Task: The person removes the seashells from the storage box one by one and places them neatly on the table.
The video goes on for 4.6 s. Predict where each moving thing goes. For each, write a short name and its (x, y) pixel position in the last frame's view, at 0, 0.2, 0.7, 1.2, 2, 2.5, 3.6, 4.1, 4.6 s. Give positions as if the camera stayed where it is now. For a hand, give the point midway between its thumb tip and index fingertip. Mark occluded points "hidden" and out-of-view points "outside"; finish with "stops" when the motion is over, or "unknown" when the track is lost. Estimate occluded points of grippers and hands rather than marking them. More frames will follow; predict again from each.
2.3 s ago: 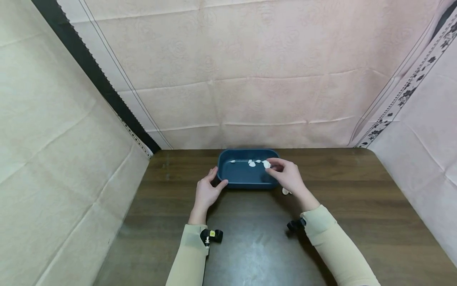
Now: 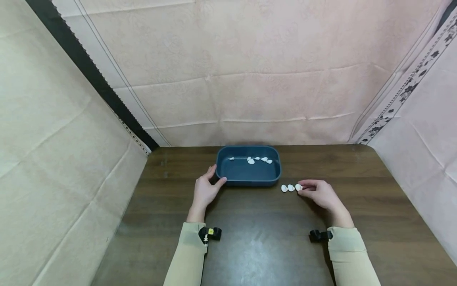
right hand: (296, 188) (296, 188) (296, 189) (296, 189) (296, 189) (299, 180) (250, 162) stops

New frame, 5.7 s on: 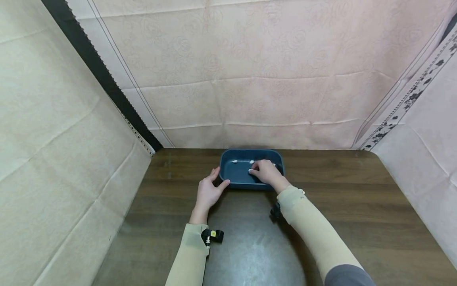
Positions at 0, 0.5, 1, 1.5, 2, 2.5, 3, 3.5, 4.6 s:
small white seashell: (251, 171) (252, 169) (252, 168) (252, 169) (251, 168) (250, 167) (256, 159) (271, 160) (297, 171)
right hand: (249, 171) (250, 170) (253, 170) (250, 169) (250, 167) (248, 166) (254, 157) (268, 158) (295, 171)

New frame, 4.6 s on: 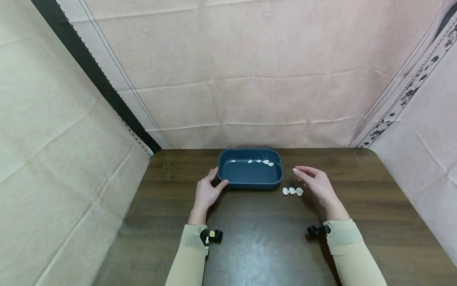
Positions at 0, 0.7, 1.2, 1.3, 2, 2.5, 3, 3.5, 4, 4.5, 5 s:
small white seashell: (295, 170) (307, 187) (308, 187) (308, 188) (307, 191) stops
right hand: (294, 170) (305, 186) (306, 188) (306, 189) (305, 192) (304, 192) (303, 192) (303, 192) (304, 192) (306, 192) (309, 189)

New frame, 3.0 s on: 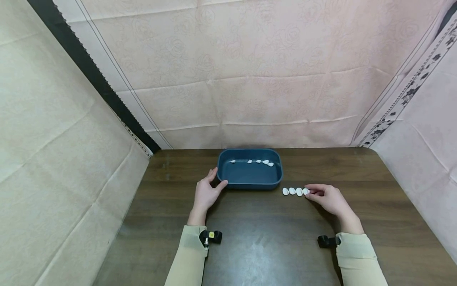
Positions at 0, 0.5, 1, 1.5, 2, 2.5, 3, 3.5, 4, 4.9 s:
small white seashell: (266, 162) (266, 162) (266, 162) (266, 162) (266, 162) (266, 162) (266, 162) (266, 162) (266, 162) (256, 163)
right hand: (304, 192) (304, 192) (304, 192) (306, 192) (309, 189) (300, 182) (275, 172) (255, 166) (257, 160) (253, 162)

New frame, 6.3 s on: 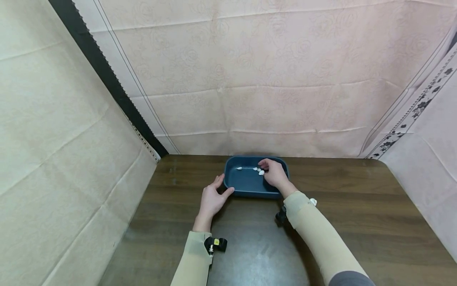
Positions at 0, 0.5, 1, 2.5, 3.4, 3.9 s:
small white seashell: (261, 172) (261, 172) (262, 172) (276, 169) (301, 188) (316, 193)
right hand: (260, 169) (259, 171) (259, 173) (273, 168) (298, 188) (314, 194)

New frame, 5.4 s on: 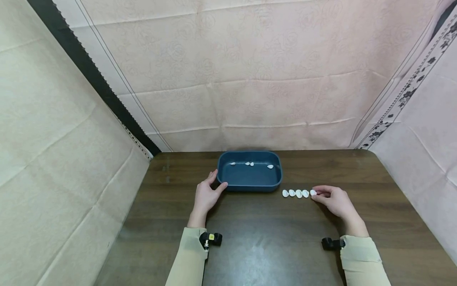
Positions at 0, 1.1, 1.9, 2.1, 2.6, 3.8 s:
right hand: (310, 194) (310, 194) (312, 193) (313, 190) (289, 173) (254, 162)

